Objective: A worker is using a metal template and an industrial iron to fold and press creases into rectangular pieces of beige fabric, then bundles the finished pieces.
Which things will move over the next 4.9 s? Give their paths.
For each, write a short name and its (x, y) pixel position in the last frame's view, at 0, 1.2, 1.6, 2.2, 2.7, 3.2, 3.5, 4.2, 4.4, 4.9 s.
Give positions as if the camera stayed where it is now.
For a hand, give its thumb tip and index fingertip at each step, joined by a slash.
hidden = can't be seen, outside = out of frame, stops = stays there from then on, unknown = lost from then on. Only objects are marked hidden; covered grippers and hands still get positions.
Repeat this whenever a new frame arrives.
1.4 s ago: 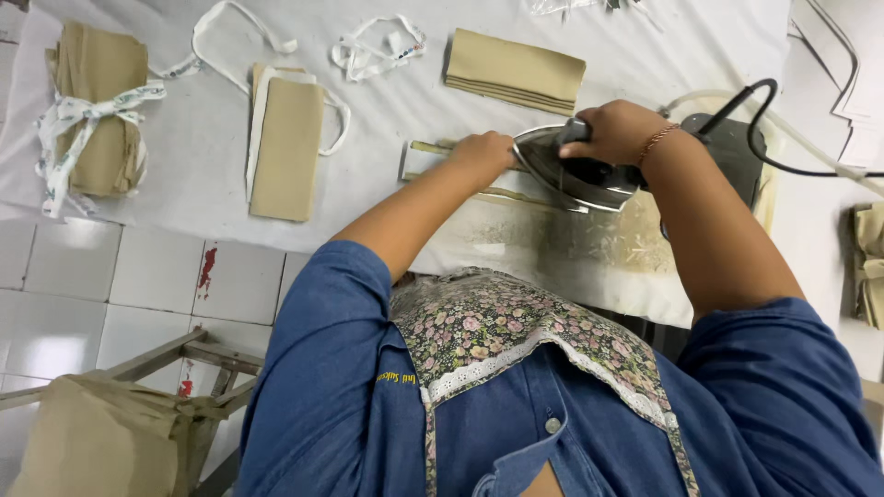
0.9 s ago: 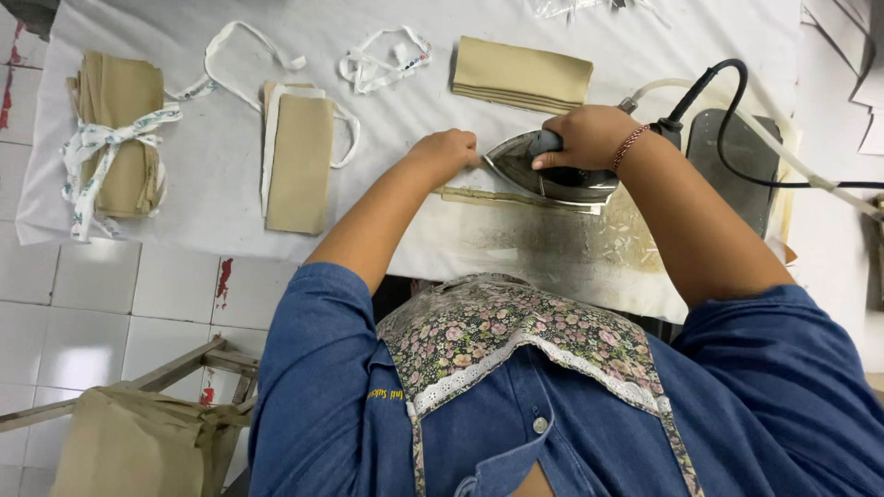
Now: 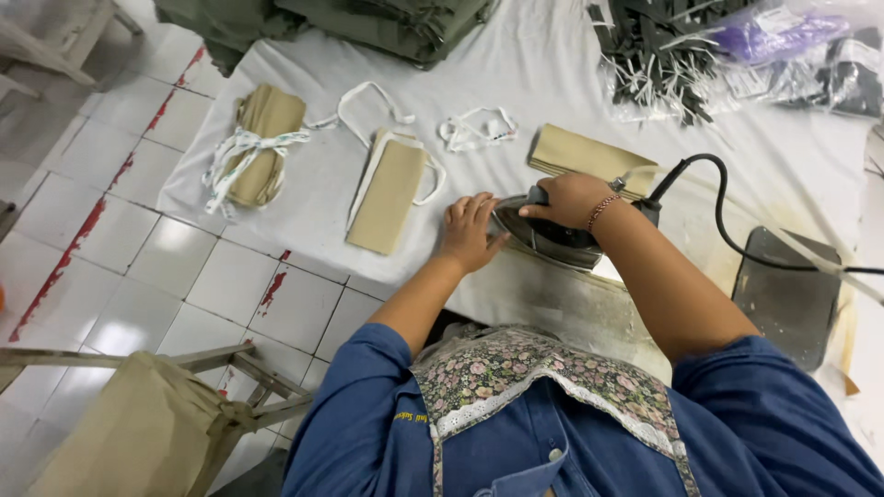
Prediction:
industrial steam iron: (555, 229) (775, 307) (787, 308) stops
long metal template: (532, 248) (574, 264) (546, 295) stops
beige fabric piece: (570, 250) (570, 250) (576, 245) (599, 182) (596, 149) stops
beige fabric piece: (387, 196) (387, 196) (387, 196) (387, 196) (387, 196) (396, 174) (539, 246) (566, 238) stops
beige fabric piece: hidden hidden hidden hidden hidden hidden (391, 187) (391, 187) (401, 174) (557, 274)
left hand: (506, 244)/(497, 209) (550, 295)/(560, 276) (538, 217)/(536, 213) (547, 174)/(545, 171) (528, 157)/(536, 153) (396, 176)/(395, 180) (552, 263)/(547, 234) (518, 213)/(510, 190) (408, 195)/(396, 191) (552, 285)/(540, 264)
right hand: (523, 223)/(543, 204) (764, 288)/(818, 273) (627, 240)/(626, 237) (645, 213)/(653, 207) (645, 210)/(643, 202) (645, 257)/(639, 246) (555, 258)/(565, 219) (633, 263)/(625, 243) (651, 296)/(651, 278) (568, 282)/(563, 256)

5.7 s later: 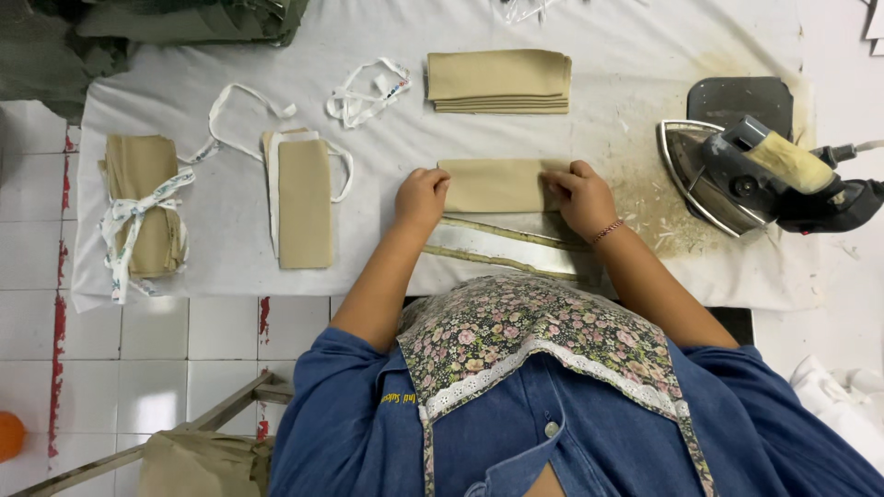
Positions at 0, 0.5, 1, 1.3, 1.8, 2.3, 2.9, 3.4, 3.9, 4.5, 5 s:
long metal template: (503, 248) (503, 248) (503, 248) (503, 248) (503, 248) (503, 248) (503, 248) (498, 246) (503, 188) (507, 188) (511, 188)
beige fabric piece: (304, 203) (304, 203) (303, 186) (499, 235) (500, 190) (497, 189) (499, 187) (514, 163) (514, 163) (514, 163) (527, 162)
left hand: (448, 190)/(448, 186) (445, 188)/(447, 180) (299, 198)/(300, 199) (493, 247)/(478, 239) (447, 185)/(437, 176) (449, 194)/(427, 180) (451, 191)/(431, 174) (419, 215)/(410, 207) (415, 184)/(405, 185) (425, 186)/(417, 186) (513, 171)/(523, 156)
right hand: (554, 194)/(546, 184) (552, 193)/(548, 176) (587, 201)/(581, 189) (515, 233)/(500, 205) (555, 187)/(552, 180) (559, 191)/(554, 178) (561, 196)/(559, 179) (580, 249)/(583, 226) (587, 194)/(594, 170) (590, 193)/(589, 181) (554, 171)/(542, 166)

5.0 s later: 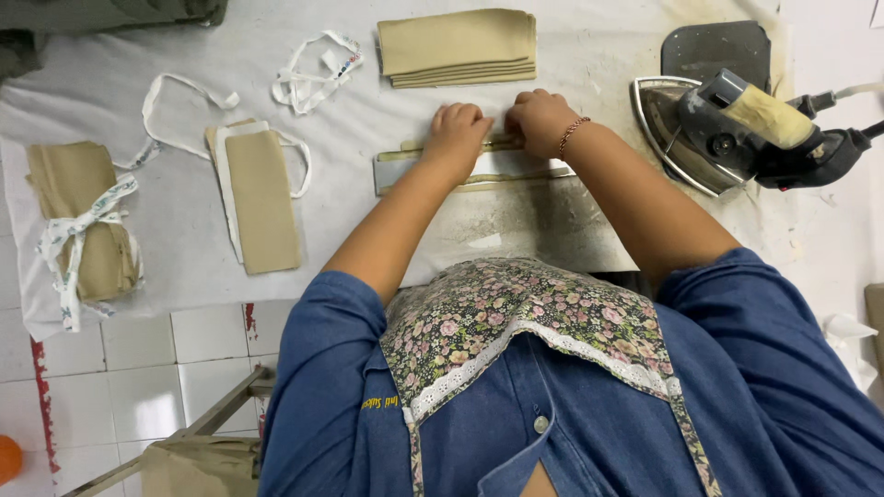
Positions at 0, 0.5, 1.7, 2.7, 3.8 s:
industrial steam iron: (711, 133) (711, 133) (544, 145) (463, 163) (662, 157)
long metal template: (477, 167) (477, 167) (475, 177) (447, 188) (488, 167)
beige fabric piece: (495, 142) (511, 144) (458, 160) (431, 201) (431, 201)
left hand: (483, 149)/(493, 131) (487, 164)/(493, 163) (439, 168)/(439, 172) (402, 200)/(385, 178) (431, 197)/(437, 169)
right hand: (527, 145)/(514, 140) (546, 167)/(528, 158) (532, 167)/(537, 121) (426, 173)/(445, 137) (633, 129)/(677, 87)

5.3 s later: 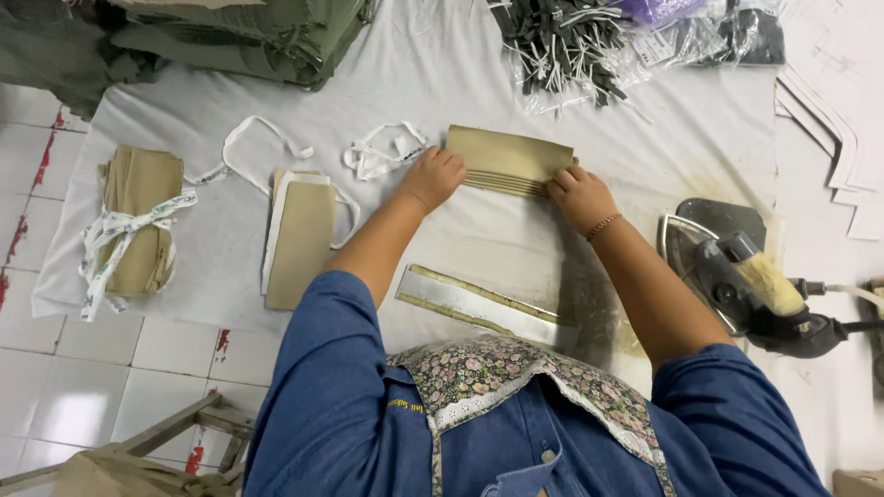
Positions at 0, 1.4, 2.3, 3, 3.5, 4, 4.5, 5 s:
beige fabric piece: (301, 244) (508, 258) (505, 255) (505, 255) hidden hidden hidden hidden
beige fabric piece: hidden (306, 249) (305, 232) (499, 317) (507, 251) stops
beige fabric piece: hidden hidden hidden (307, 240) (307, 240) (307, 240) (307, 221) (306, 240)
left hand: (461, 172)/(456, 183) (466, 241)/(459, 236) (313, 248)/(310, 249) (454, 327)/(462, 312) (453, 255)/(456, 244) (454, 262)/(458, 252) (325, 243)/(319, 240) (294, 242)/(299, 241)
right hand: (558, 199)/(557, 194) (563, 276)/(575, 250) (594, 304)/(597, 282) (560, 315)/(562, 281) (560, 277)/(553, 266) (560, 282)/(554, 269) (595, 294)/(588, 280) (553, 299)/(546, 292)

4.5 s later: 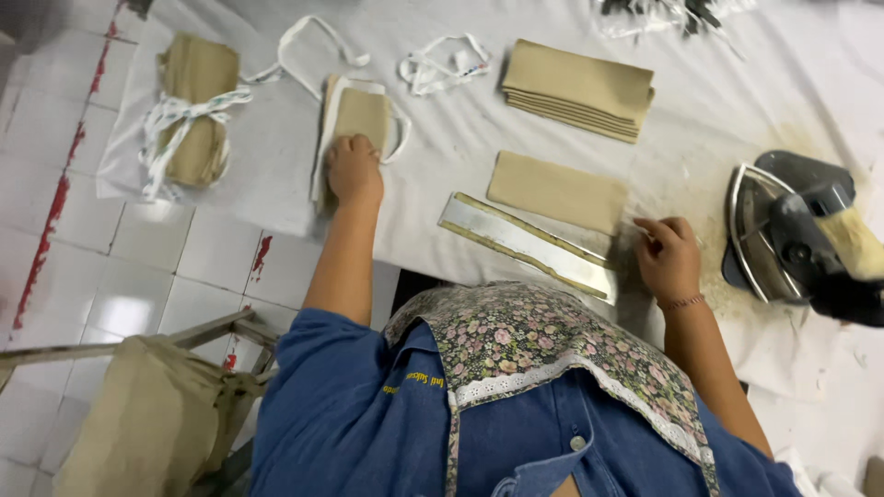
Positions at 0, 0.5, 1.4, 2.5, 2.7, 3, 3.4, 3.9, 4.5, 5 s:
long metal template: (529, 247) (529, 247) (529, 247) (529, 247) (529, 247) (547, 247) (555, 230) (560, 194) (565, 195) (559, 201)
beige fabric piece: (358, 135) (356, 153) (558, 260) (573, 187) (574, 186) (597, 175) (597, 175) (597, 175) (597, 175) (601, 184)
left hand: (374, 160)/(368, 156) (344, 154)/(349, 154) (515, 273)/(528, 260) (499, 191)/(505, 181) (498, 191)/(501, 187) (473, 228)/(460, 199) (472, 224)/(468, 210) (480, 179)/(464, 171) (489, 176)/(467, 145) (561, 193)/(569, 192)
right hand: (645, 244)/(640, 229) (602, 240)/(595, 232) (595, 266)/(595, 256) (611, 221)/(609, 207) (615, 221)/(611, 206) (612, 290)/(618, 263) (627, 268)/(630, 250) (630, 221)/(639, 209) (640, 227)/(644, 214) (604, 209)/(603, 205)

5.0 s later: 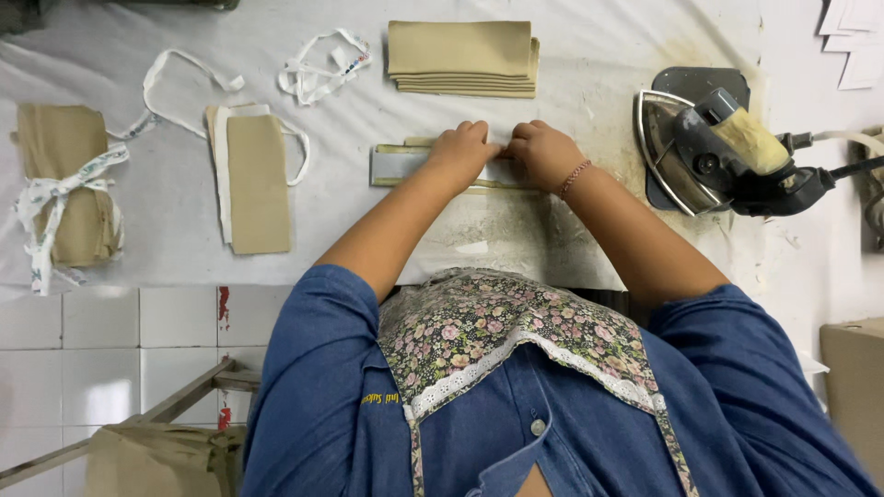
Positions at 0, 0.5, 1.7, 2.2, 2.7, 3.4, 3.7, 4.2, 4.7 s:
industrial steam iron: (707, 152) (707, 152) (520, 158) (483, 158) (455, 169) (642, 176) (692, 163) (701, 151) (701, 151)
long metal template: (477, 170) (478, 171) (458, 181) (454, 183) (453, 192) (477, 176) (482, 187) (459, 230) (459, 230)
beige fabric piece: (495, 148) (509, 154) (447, 193) (465, 185) (465, 185) (465, 185) (465, 185) (468, 171) (464, 25)
left hand: (476, 162)/(484, 159) (475, 170)/(501, 161) (440, 166)/(428, 168) (393, 174)/(408, 171) (409, 200)/(395, 158) (413, 197)/(421, 167) (463, 229)/(468, 204) (428, 157)/(425, 152) (401, 43)/(401, 53)
right hand: (521, 166)/(519, 163) (594, 138)/(584, 118) (492, 167)/(528, 145) (449, 163)/(487, 141) (410, 169)/(450, 144) (617, 153)/(663, 138) (676, 140)/(723, 107) (515, 161)/(515, 155) (528, 54)/(534, 64)

